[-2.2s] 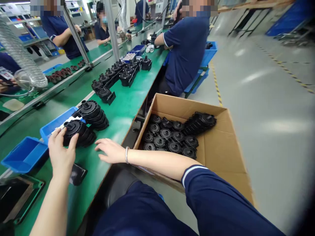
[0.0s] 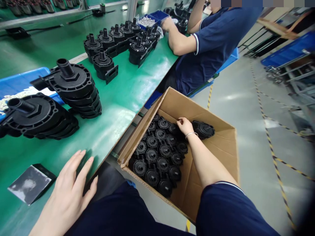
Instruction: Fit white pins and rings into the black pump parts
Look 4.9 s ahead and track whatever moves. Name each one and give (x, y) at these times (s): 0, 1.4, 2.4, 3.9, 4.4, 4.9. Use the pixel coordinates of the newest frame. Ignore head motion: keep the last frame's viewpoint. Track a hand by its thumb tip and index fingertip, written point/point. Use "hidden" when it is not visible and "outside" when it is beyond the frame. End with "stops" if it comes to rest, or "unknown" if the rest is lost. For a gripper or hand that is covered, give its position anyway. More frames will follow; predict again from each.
black pump cover: (208, 130) (208, 130) (213, 133) hidden (178, 110) (65, 150)
left hand: (94, 175)/(94, 157) (95, 176)/(94, 156) (95, 175)/(94, 156) (94, 175)/(94, 158) (92, 175)/(94, 159) (89, 179)/(93, 159)
right hand: (175, 122)/(176, 119) (170, 126)/(171, 124) (188, 127)/(187, 126) unknown

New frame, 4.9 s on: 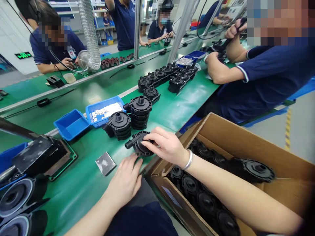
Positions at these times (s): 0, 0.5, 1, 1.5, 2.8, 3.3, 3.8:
black pump cover: (141, 144) (110, 117) (111, 123) (137, 153) stops
long stack of black pump covers: (251, 172) (251, 172) (251, 172) (251, 172) (245, 174) (250, 175) (257, 177)
left hand: (138, 176)/(143, 161) (137, 176)/(142, 161) (129, 167)/(113, 149) (134, 158)/(130, 143) unknown
right hand: (144, 141)/(143, 140) (106, 116)/(113, 113) (111, 129)/(116, 124) (144, 153)/(144, 144) (248, 177)/(252, 165) (245, 181)/(242, 167) (240, 181)/(238, 172)

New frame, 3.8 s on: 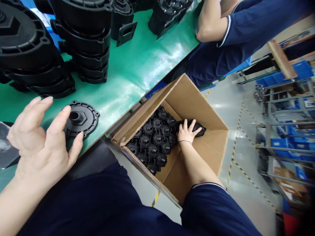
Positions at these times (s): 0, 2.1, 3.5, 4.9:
black pump cover: (80, 119) (80, 119) (89, 111) (85, 109)
assembled black pump with bracket: (123, 21) (123, 21) (130, 14) outside
left hand: (87, 141)/(68, 106) (92, 140)/(74, 107) (89, 126)/(96, 107) (88, 126)/(95, 106)
right hand: (179, 131)/(181, 126) (219, 113)/(221, 108) (125, 28)/outside (122, 8)/outside

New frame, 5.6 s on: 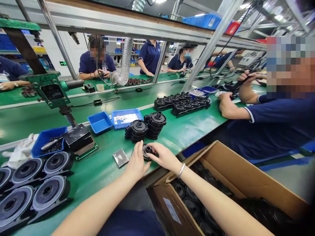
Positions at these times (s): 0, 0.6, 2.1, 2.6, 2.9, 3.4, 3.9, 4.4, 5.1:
black pump cover: (148, 151) (137, 120) (141, 118) (147, 118) (158, 114) (153, 114) (153, 114) (149, 116) (146, 117)
stack of black pump covers: (137, 131) (137, 131) hidden hidden hidden (155, 127) (152, 128) stops
stack of black pump covers: (155, 125) (155, 125) (155, 125) (162, 124) (170, 123) (171, 123) (168, 120) stops
left hand: (148, 161)/(142, 141) (142, 147)/(125, 137) unknown
right hand: (148, 153)/(146, 146) (139, 119)/(143, 117) (153, 103)/(153, 104) (168, 114)/(162, 116) (178, 112)/(170, 117) (179, 112)/(174, 117) (183, 111)/(179, 115) (146, 114)/(147, 113) (151, 118)/(151, 117)

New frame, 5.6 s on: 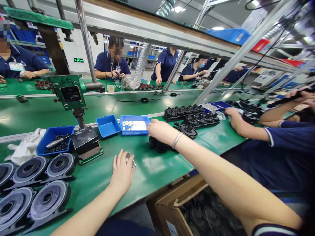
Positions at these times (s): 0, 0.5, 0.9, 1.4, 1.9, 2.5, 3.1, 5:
black pump cover: (147, 137) (134, 151) (138, 144) stops
stack of black pump covers: (159, 144) (159, 144) (159, 144) (163, 138) (164, 137) (156, 138) (154, 141) (158, 141)
stack of black pump covers: (185, 133) (185, 133) (185, 133) (185, 133) (185, 133) (185, 133) (188, 137) (174, 136)
left hand: (130, 166)/(133, 157) (133, 165)/(128, 147) (163, 174)/(155, 152) (159, 143)/(152, 137) unknown
right hand: (151, 132)/(151, 131) (137, 155)/(137, 150) (174, 132)/(175, 123) (163, 129)/(165, 124) (163, 128)/(162, 129) (162, 134)/(157, 142) (190, 129)/(194, 123) (187, 131)/(187, 130)

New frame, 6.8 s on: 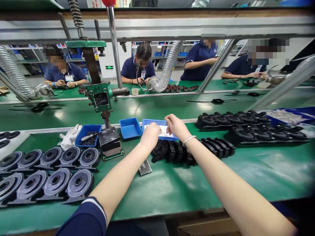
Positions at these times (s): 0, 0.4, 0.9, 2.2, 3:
small white pin: (167, 126) (156, 158) (143, 179) (154, 158) (151, 156)
small white ring: hidden (147, 170) (138, 176) (154, 157) (151, 155)
small metal hammer: hidden hidden hidden (109, 136) (108, 120)
left hand: (160, 131)/(161, 133) (147, 172)/(147, 167) (138, 177)/(140, 175) (112, 145)/(117, 127) (113, 109)/(112, 106)
right hand: (165, 119)/(164, 121) (156, 162)/(154, 163) (144, 183)/(142, 186) (157, 160)/(155, 163) (154, 158)/(152, 159)

